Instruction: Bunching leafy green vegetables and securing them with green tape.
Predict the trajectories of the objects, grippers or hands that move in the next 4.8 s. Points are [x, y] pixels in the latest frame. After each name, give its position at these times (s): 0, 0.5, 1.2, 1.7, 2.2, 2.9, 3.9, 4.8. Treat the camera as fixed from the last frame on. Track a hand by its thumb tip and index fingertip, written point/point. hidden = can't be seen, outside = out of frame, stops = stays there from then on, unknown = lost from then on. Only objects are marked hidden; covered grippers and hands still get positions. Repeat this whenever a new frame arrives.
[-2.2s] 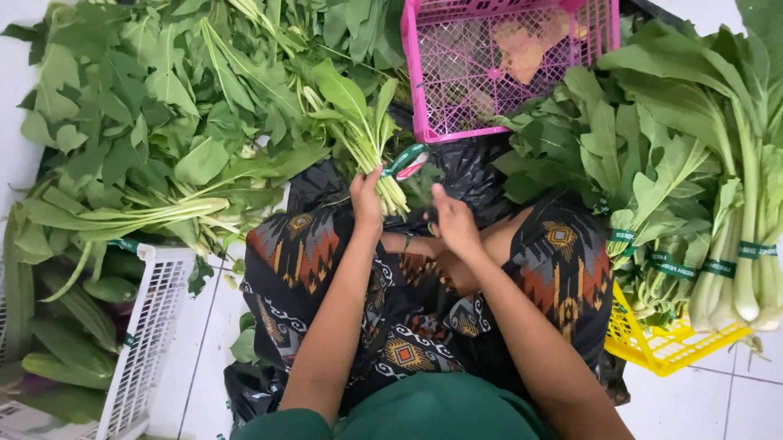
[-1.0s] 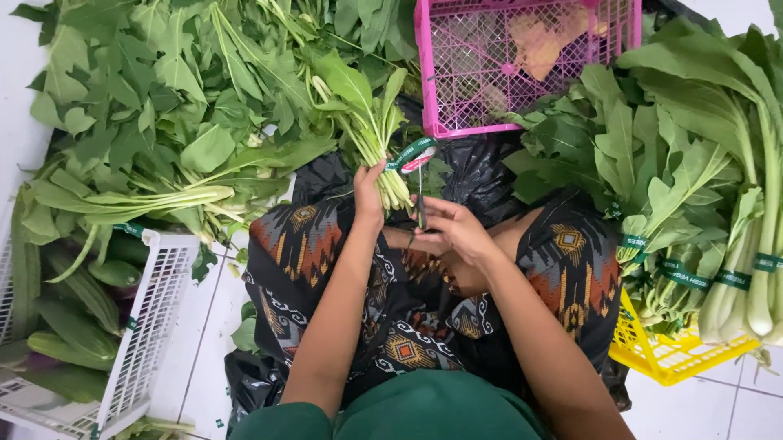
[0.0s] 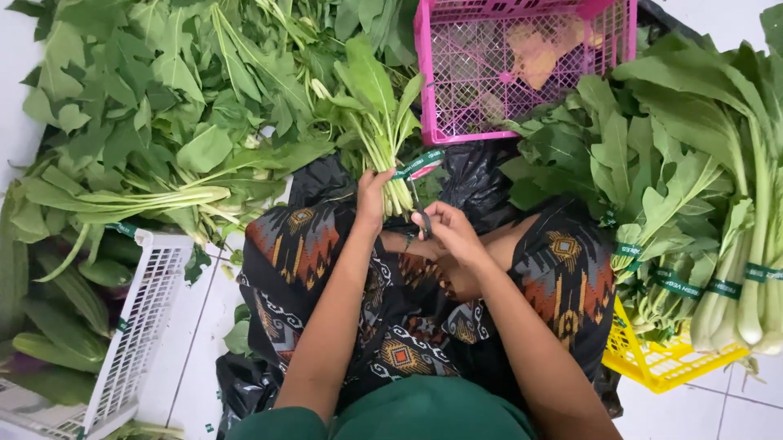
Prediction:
taped bunch of mustard greens: [383, 141] [385, 147] [369, 141] [375, 143] [386, 143] [446, 163] outside outside
green-handled scissors: [420, 213] [418, 216] [427, 210] [428, 207] hidden hidden hidden [440, 200]
left hand: [392, 168]/[390, 165] [394, 171]/[392, 166] [393, 168]/[390, 164] [380, 168]/[387, 165] [403, 175]/[401, 159] [406, 160]/[443, 156] outside outside
right hand: [415, 219]/[420, 223] [414, 222]/[421, 223] [429, 218]/[433, 215] [429, 216]/[431, 216] [448, 189]/[431, 189] [483, 242]/[476, 215] outside outside

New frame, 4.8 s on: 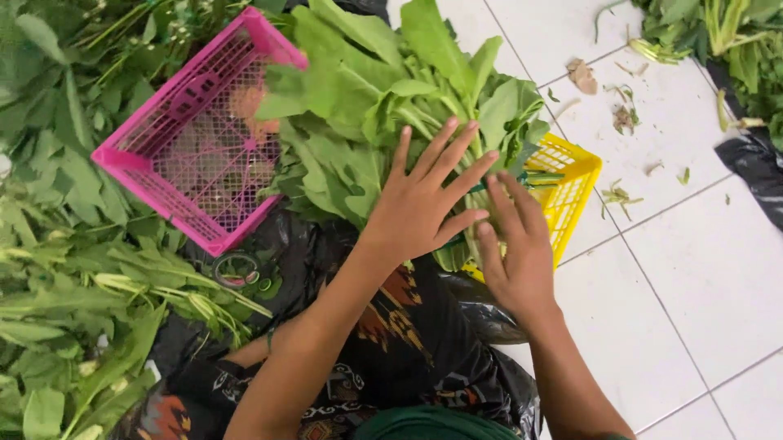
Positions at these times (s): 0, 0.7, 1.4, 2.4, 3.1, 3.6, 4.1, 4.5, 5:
taped bunch of mustard greens: [410, 122] [441, 151] [441, 151] [441, 151] hidden hidden hidden hidden hidden
left hand: [491, 211]/[500, 152] [27, 312]/[9, 298] [136, 287]/[145, 281] [207, 283]/[188, 278] [10, 409]/[13, 405] [75, 423]/[88, 430] [78, 435]/outside outside/[121, 438] outside
right hand: [486, 221]/[488, 176] [320, 303]/[309, 273] [289, 279]/[285, 274] [261, 318]/[263, 309] [259, 315]/[258, 312] outside outside outside outside

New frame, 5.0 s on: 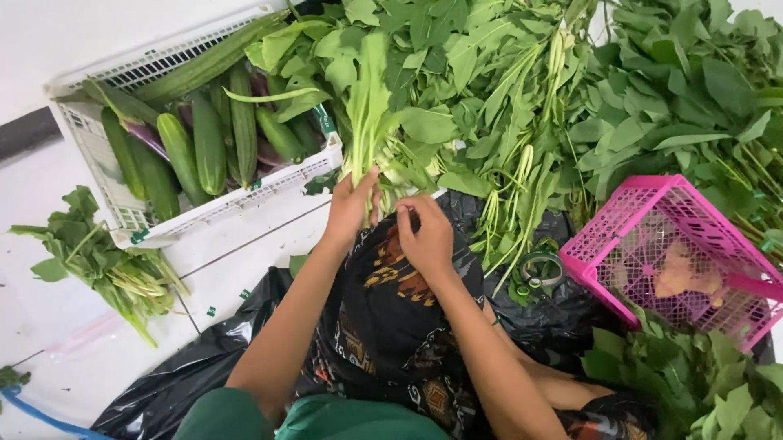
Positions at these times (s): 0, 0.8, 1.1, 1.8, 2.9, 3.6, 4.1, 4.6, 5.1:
loose bunch of mustard greens: [365, 122] [429, 152] [465, 161] [479, 160] [468, 149] [468, 152] [675, 261] [652, 284] [551, 265]
left hand: [373, 169]/[378, 184] [397, 214]/[394, 194] [374, 167]/[373, 170] [391, 144]/[372, 157] [370, 168]/[385, 182] [442, 266]/[448, 252] [575, 340]/[561, 318] [543, 330]/[552, 316] [513, 292]/[521, 270]
right hand: [403, 206]/[398, 207] [397, 188]/[398, 184] [427, 179]/[418, 178] [429, 181]/[434, 176] [412, 185]/[424, 170] [420, 174]/[435, 155] [572, 321]/[547, 293] [549, 317]/[558, 309] [583, 360]/[598, 337]

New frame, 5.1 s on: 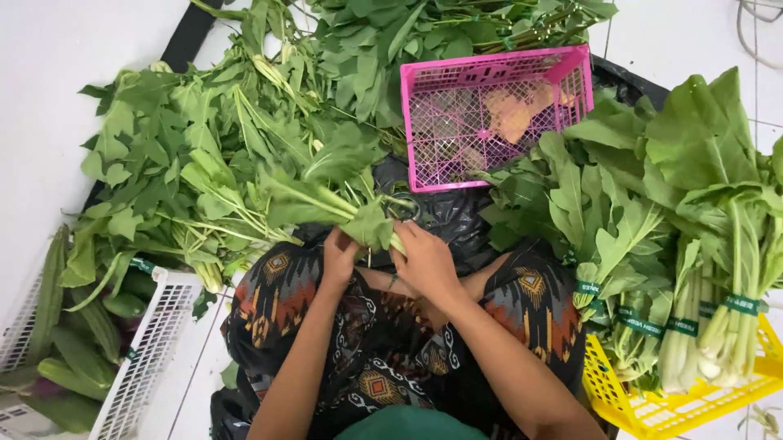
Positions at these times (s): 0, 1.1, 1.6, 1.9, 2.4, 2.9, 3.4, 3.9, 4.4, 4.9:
loose bunch of mustard greens: [336, 205] [395, 168] [378, 170] [406, 162] [431, 167] [458, 178] [449, 177] [370, 182] [361, 175] [382, 166]
left hand: [365, 240]/[359, 220] [366, 235]/[389, 232] [394, 232]/[390, 219] [389, 225]/[392, 221] [400, 232]/[399, 228] [389, 228]/[388, 223] [397, 239]/[389, 217] [380, 221]/[373, 216] [368, 213]/[367, 214] [362, 214]/[370, 198]
right hand: [395, 248]/[392, 224] [387, 260]/[395, 233] [393, 265]/[386, 252] [400, 244]/[394, 237] [395, 231]/[402, 222] [407, 223]/[413, 212] [406, 226]/[412, 214] [369, 259]/[369, 230] [357, 253]/[367, 224] [370, 253]/[375, 228]

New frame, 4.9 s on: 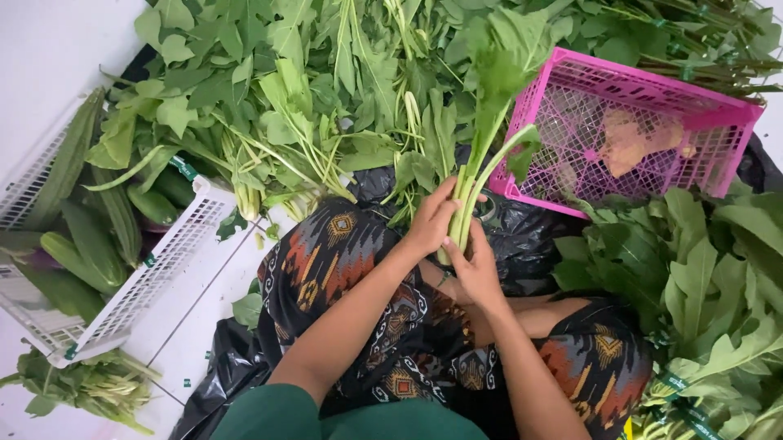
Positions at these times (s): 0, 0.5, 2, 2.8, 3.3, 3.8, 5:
loose bunch of mustard greens: [483, 141] [384, 135] [227, 136] stops
bunch of lobed papaya leaves: hidden hidden [325, 16] [377, 65] [294, 70] [286, 73] [326, 73]
left hand: [463, 198]/[476, 181] [426, 166]/[421, 164] [361, 77]/[369, 81] [415, 97]/[434, 121] [337, 69]/[340, 59] [328, 68]/[329, 60] [357, 74]/[363, 72]
right hand: [448, 238]/[459, 211] [432, 241]/[448, 205] [380, 21]/outside [419, 196]/[411, 190] [389, 107]/[385, 94] outside [500, 213]/[514, 212]

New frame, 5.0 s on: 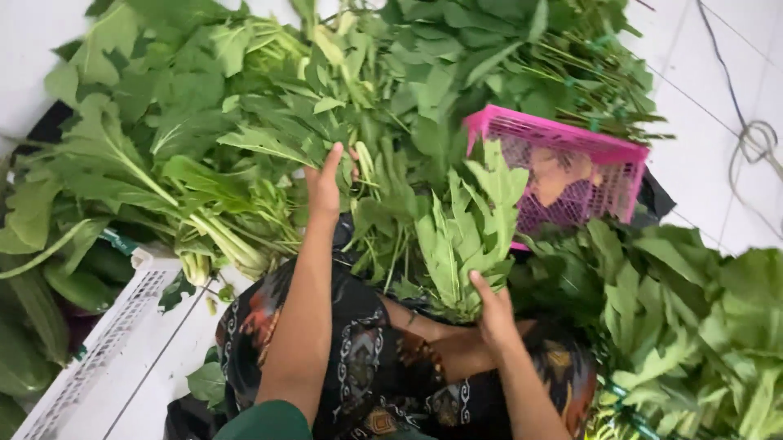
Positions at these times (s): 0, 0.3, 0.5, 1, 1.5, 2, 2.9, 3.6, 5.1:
bunch of lobed papaya leaves: [300, 134] [404, 200] [437, 215] [494, 247] [558, 353] outside hidden hidden hidden
heap of leaf and stem scraps: [385, 226] [385, 226] [385, 226] [385, 226] [385, 226] [385, 226] [385, 226] [382, 211] [412, 194]
left hand: [337, 140]/[340, 136] [389, 178]/[362, 179] [398, 203]/[369, 215] [506, 304]/[468, 251] [534, 420]/[488, 350] [715, 280]/[758, 248] [418, 226]/[410, 218] [380, 197]/[351, 220] [417, 129]/[404, 125]
right hand: [471, 268]/[480, 265] [469, 269]/[477, 264] [486, 279]/[486, 267] [518, 317]/[550, 283] [537, 419]/[619, 421] outside [485, 312]/[476, 296] [386, 221]/[406, 209] [430, 152]/[444, 137]

